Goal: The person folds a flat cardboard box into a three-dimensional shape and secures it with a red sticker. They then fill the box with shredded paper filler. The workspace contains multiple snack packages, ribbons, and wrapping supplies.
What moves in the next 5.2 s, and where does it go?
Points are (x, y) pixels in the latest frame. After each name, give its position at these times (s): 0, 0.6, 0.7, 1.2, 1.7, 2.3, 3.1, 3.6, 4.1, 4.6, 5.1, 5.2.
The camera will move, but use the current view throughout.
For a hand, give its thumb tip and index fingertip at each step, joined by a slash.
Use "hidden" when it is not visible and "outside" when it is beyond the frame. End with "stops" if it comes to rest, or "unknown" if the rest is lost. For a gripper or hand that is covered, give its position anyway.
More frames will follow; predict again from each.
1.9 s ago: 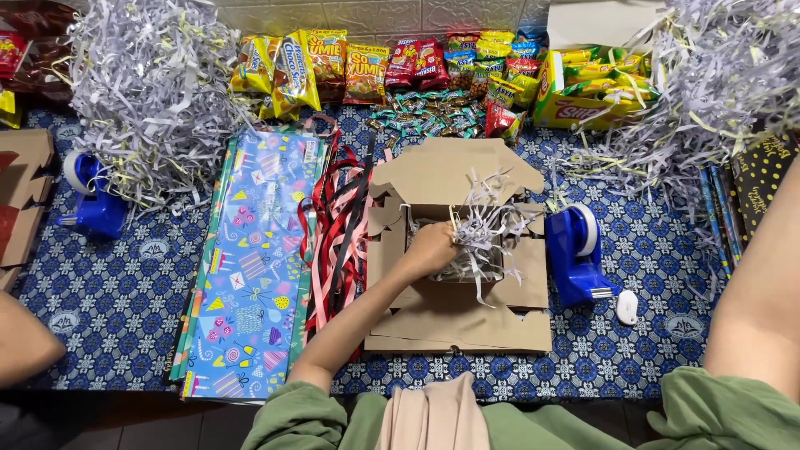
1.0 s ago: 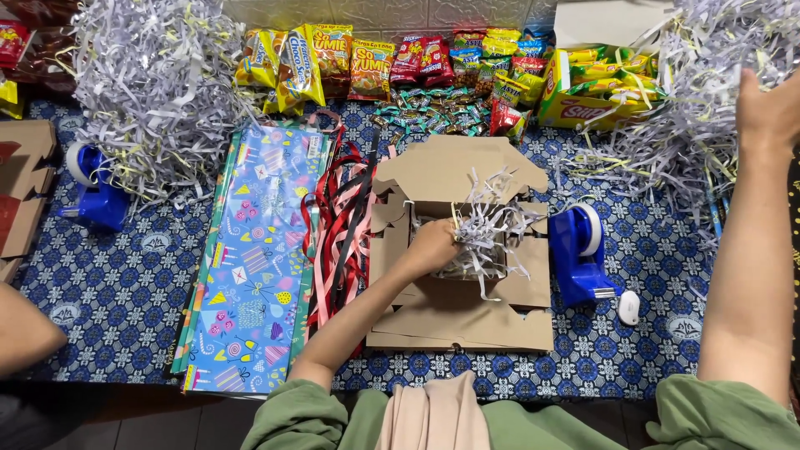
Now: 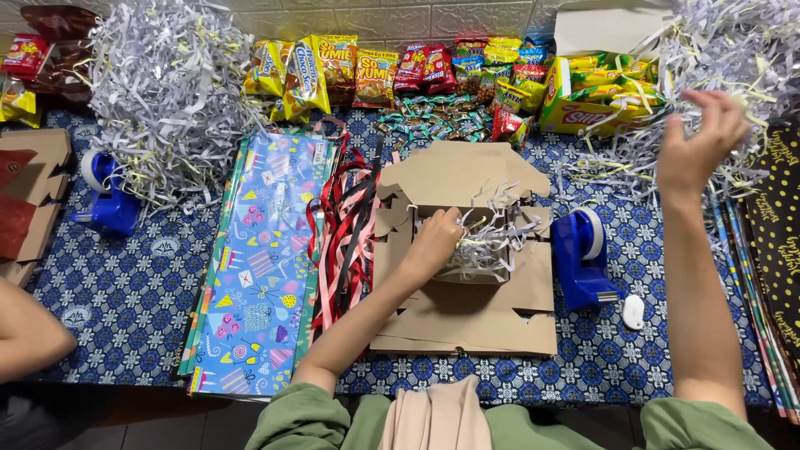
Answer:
bunch of shredded paper filler: (481, 245) (474, 248) (472, 247) (479, 253) (462, 240) (458, 248) (461, 249) (451, 254) (456, 255) (456, 255) (466, 255) (470, 256)
small tuft of shredded paper: hidden hidden hidden hidden hidden hidden hidden hidden hidden hidden (485, 220) (507, 199)
left hand: (439, 234)/(444, 243) (449, 243)/(450, 248) (448, 242)/(449, 248) (447, 239)/(448, 247) (460, 254)/(454, 212) (466, 266)/(484, 219) (459, 244)/(452, 250) (453, 225)/(466, 213) (449, 237)/(453, 228) (480, 263)/(486, 207) (463, 251)/(473, 236) (463, 251)/(472, 238)
right hand: (679, 115)/(684, 94) (518, 248)/(506, 214) (514, 248)/(499, 218) (544, 224)/(532, 216) (464, 254)/(455, 220) (465, 251)/(469, 242) (461, 237)/(454, 221) (475, 248)/(472, 231) (470, 240)/(460, 216) (484, 250)/(472, 223) (496, 218)/(487, 213) (520, 194)/(510, 188)

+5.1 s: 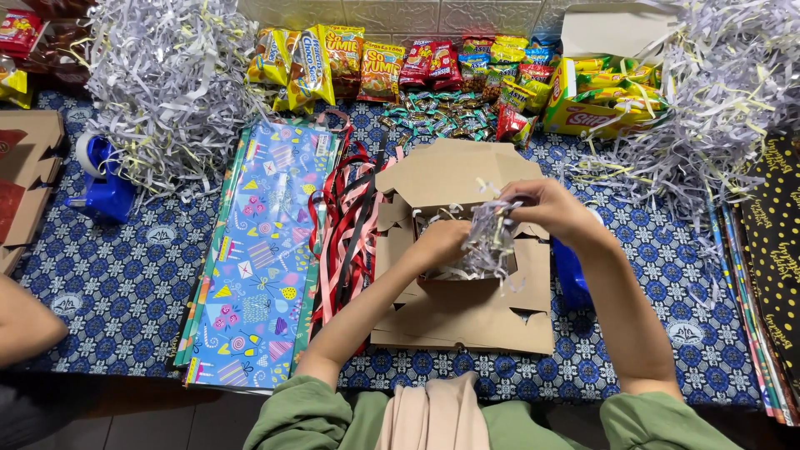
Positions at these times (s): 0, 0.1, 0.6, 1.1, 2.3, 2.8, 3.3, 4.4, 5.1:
bunch of shredded paper filler: (471, 252) (473, 254) (476, 249) (476, 249) (462, 239) (459, 249) (459, 254) stops
small tuft of shredded paper: (495, 217) (517, 197) hidden hidden hidden hidden hidden hidden hidden
left hand: (467, 249)/(478, 234) (467, 249)/(477, 236) (448, 244)/(467, 244) (451, 246)/(465, 248) (451, 254)/(459, 249) (453, 232)/(460, 217) (429, 214)/(416, 207) (463, 264)/(457, 256) (450, 246)/(447, 242)
right hand: (505, 216)/(497, 210) (531, 192)/(520, 186) unknown

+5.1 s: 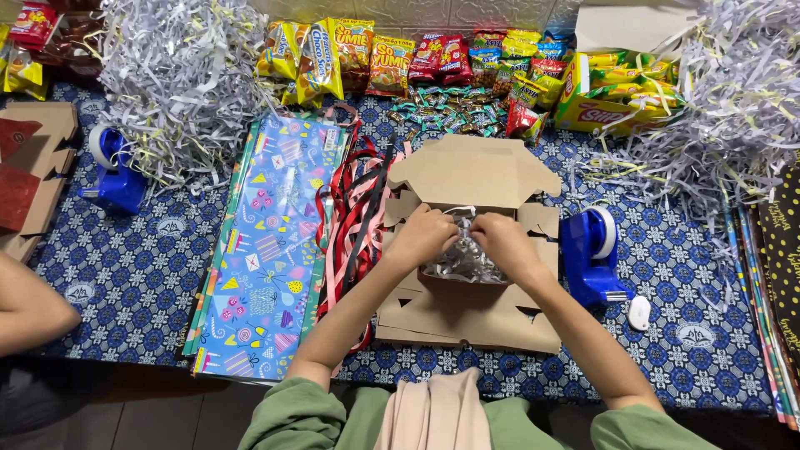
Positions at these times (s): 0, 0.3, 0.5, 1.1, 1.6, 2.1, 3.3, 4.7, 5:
left hand: (457, 239)/(454, 236) (455, 254)/(452, 251) (467, 244)/(466, 231) (447, 258)/(447, 239) (447, 243)/(454, 230) (448, 269)/(452, 241) (442, 264)/(450, 238) (451, 266)/(462, 242) (457, 252)/(465, 245)
right hand: (473, 234)/(474, 231) (478, 268)/(478, 261) (484, 254)/(481, 238) (492, 268)/(485, 238) (486, 256)/(463, 214) (472, 252)/(469, 228) (480, 242)/(464, 219) (484, 276)/(480, 232) (489, 238)/(486, 232)

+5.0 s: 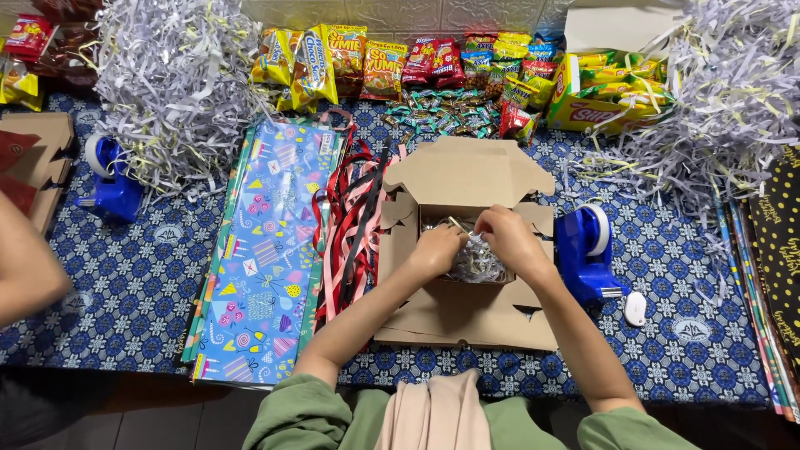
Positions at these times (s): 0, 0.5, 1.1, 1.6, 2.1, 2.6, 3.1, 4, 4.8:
left hand: (453, 253)/(461, 246) (443, 262)/(457, 240) (436, 218)/(403, 187) (422, 220)/(417, 201) stops
right hand: (484, 238)/(481, 231) (482, 268)/(472, 234) (437, 272)/(442, 273) (435, 272)/(437, 274) (430, 249)/(435, 258) (433, 229)/(434, 238) (460, 220)/(462, 230) (469, 249)/(469, 246) (423, 273)/(424, 275)

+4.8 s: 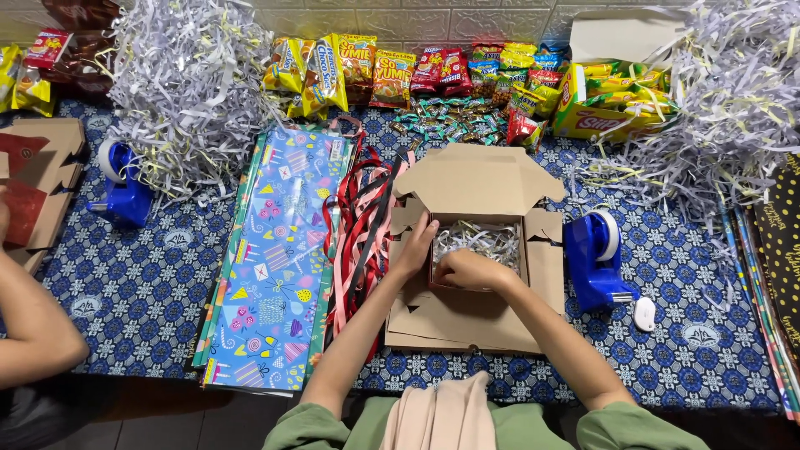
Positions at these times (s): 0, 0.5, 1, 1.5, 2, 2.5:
bunch of shredded paper filler: (478, 249) (474, 258) (473, 252) (472, 259) stops
right hand: (436, 280)/(437, 282) (454, 264)/(453, 248) (469, 274)/(467, 271) (448, 259)/(441, 244) (449, 260)/(442, 244) (450, 271)/(435, 244)

